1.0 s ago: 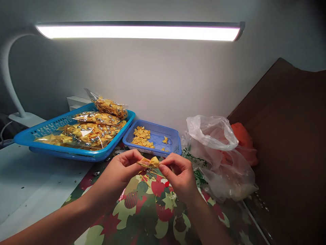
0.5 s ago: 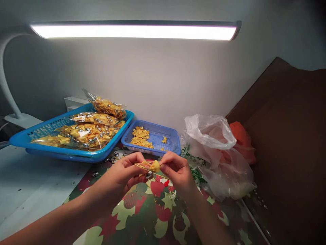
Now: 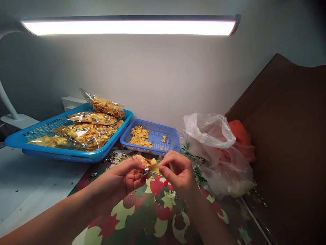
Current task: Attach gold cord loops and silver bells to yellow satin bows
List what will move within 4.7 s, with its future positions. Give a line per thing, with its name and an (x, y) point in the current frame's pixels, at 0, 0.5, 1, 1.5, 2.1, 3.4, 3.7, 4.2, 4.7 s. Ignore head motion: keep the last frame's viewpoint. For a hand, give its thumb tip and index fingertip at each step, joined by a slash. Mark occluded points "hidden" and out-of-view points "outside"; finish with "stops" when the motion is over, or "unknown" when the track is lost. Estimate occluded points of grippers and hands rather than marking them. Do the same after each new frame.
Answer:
thin gold cord: (146, 163) (144, 159) (143, 154) (143, 154) (143, 156) (143, 158) (144, 159) (144, 159) (142, 156)
left hand: (147, 168)/(144, 163) (148, 166)/(143, 164) (149, 166)/(144, 166) (147, 164)/(144, 162) (148, 165)/(145, 164) (149, 164)/(144, 166) (149, 166)/(143, 168) (150, 166)/(145, 166) (153, 165)/(147, 153)
right hand: (159, 167)/(159, 173) (161, 168)/(161, 176) (162, 167)/(161, 175) (163, 168)/(163, 177) (162, 169)/(161, 177) (163, 169)/(159, 177) (163, 168)/(160, 178) (161, 167)/(158, 174) (152, 168)/(156, 170)

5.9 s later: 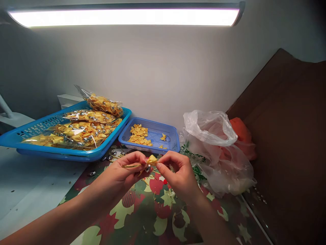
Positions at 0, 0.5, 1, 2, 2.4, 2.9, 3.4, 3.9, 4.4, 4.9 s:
yellow satin bow with silver bell: (151, 161) (152, 166) (152, 168) (150, 165) (149, 163) (149, 161) (151, 160) (151, 162) (148, 162) (148, 164)
thin gold cord: (137, 165) (139, 165) (138, 167) (139, 160) (142, 158) (144, 161) (146, 161) (156, 160) (166, 159) (172, 160)
left hand: (152, 163)/(144, 166) (152, 165)/(148, 164) (153, 163)/(148, 165) (151, 166)/(144, 159) (153, 165)/(143, 161) (149, 162)/(139, 157) (154, 163)/(142, 160) (153, 161)/(141, 158) (151, 162)/(141, 158) (151, 165)/(142, 161)
right hand: (158, 165)/(158, 170) (162, 168)/(158, 175) (162, 168)/(159, 176) (158, 167)/(156, 173) (155, 166)/(153, 171) (155, 162)/(154, 164) (153, 163)/(146, 162) (163, 159)/(160, 164) (196, 149)/(190, 150) (217, 153)/(220, 151)

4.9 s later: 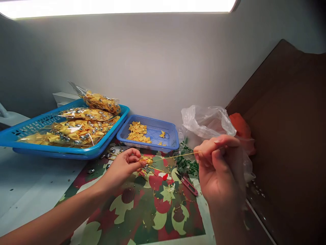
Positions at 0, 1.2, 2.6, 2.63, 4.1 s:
yellow satin bow with silver bell: (146, 161) (157, 185) (158, 186) stops
thin gold cord: (169, 157) (178, 176) (160, 188) stops
left hand: (150, 162)/(140, 158) (161, 188)/(158, 185) (159, 184)/(157, 185) (160, 184)/(157, 185) (158, 186)/(158, 187)
right hand: (215, 148)/(218, 146) (203, 167)/(201, 161) (164, 195)/(165, 204) (164, 194)/(165, 204) (161, 198)/(165, 202)

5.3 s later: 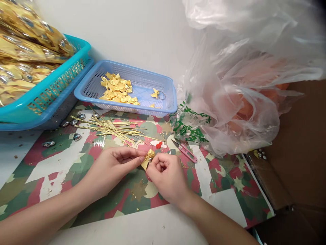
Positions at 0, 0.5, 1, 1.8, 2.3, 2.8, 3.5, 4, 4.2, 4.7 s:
thin gold cord: (149, 160) (148, 160) (149, 160) (146, 157) (144, 155) stops
left hand: (145, 158)/(147, 159) (146, 159)/(147, 160) (146, 157)/(148, 160) (146, 153)/(145, 155) (144, 149)/(142, 152) (143, 153)/(140, 155) (142, 153)/(137, 157) (143, 153)/(137, 157) (143, 154)/(137, 158) (144, 153)/(141, 158)
right hand: (150, 171)/(155, 176) (149, 171)/(155, 176) (148, 169)/(155, 175) (147, 164)/(150, 173) (149, 161)/(149, 169) (150, 160)/(147, 167) (148, 162)/(147, 169) (148, 162)/(147, 169) (148, 161)/(147, 168) (149, 159)/(148, 167)

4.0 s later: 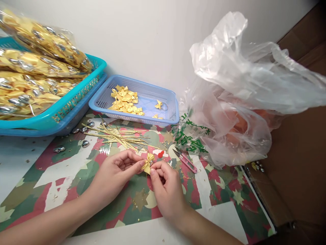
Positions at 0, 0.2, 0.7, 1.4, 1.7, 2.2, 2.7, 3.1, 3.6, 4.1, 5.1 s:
thin gold cord: (147, 163) (148, 163) (147, 162) (141, 158) (142, 162) (136, 165) (134, 163) (134, 163) (134, 163) stops
left hand: (147, 161)/(141, 165) (148, 162)/(142, 166) (149, 162)/(145, 166) (148, 165)/(147, 169) (139, 156)/(143, 168) (144, 168)/(142, 167) (144, 165)/(143, 168) (143, 166)/(142, 168) (143, 165)/(143, 169) (142, 166)/(142, 170) (142, 168)/(142, 171)

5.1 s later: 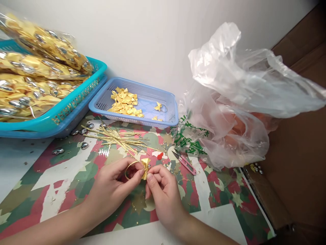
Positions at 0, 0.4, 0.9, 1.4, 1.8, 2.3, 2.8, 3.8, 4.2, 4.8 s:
yellow satin bow with silver bell: (146, 167) (146, 167) (147, 166) (146, 166) (147, 167) (148, 166) (150, 167) (151, 168) (144, 159) (146, 162)
thin gold cord: (132, 167) (132, 167) (133, 166) (134, 166) (135, 167) (135, 164) (140, 165) (140, 171) (144, 165) (141, 165)
left hand: (142, 170)/(141, 173) (142, 169)/(141, 170) (143, 168)/(142, 171) (142, 169)/(142, 172) (144, 171)/(143, 172) (147, 168)/(143, 177) (149, 169)/(146, 175) (151, 174)/(147, 177) (147, 165)/(143, 167) (149, 169)/(144, 169)
right hand: (147, 173)/(146, 181) (147, 174)/(146, 183) (148, 172)/(147, 181) (148, 172)/(147, 180) (148, 171)/(147, 179) (151, 173)/(150, 178) (153, 175)/(151, 185) (154, 174)/(148, 185) (159, 170)/(155, 177) (142, 173)/(145, 165)

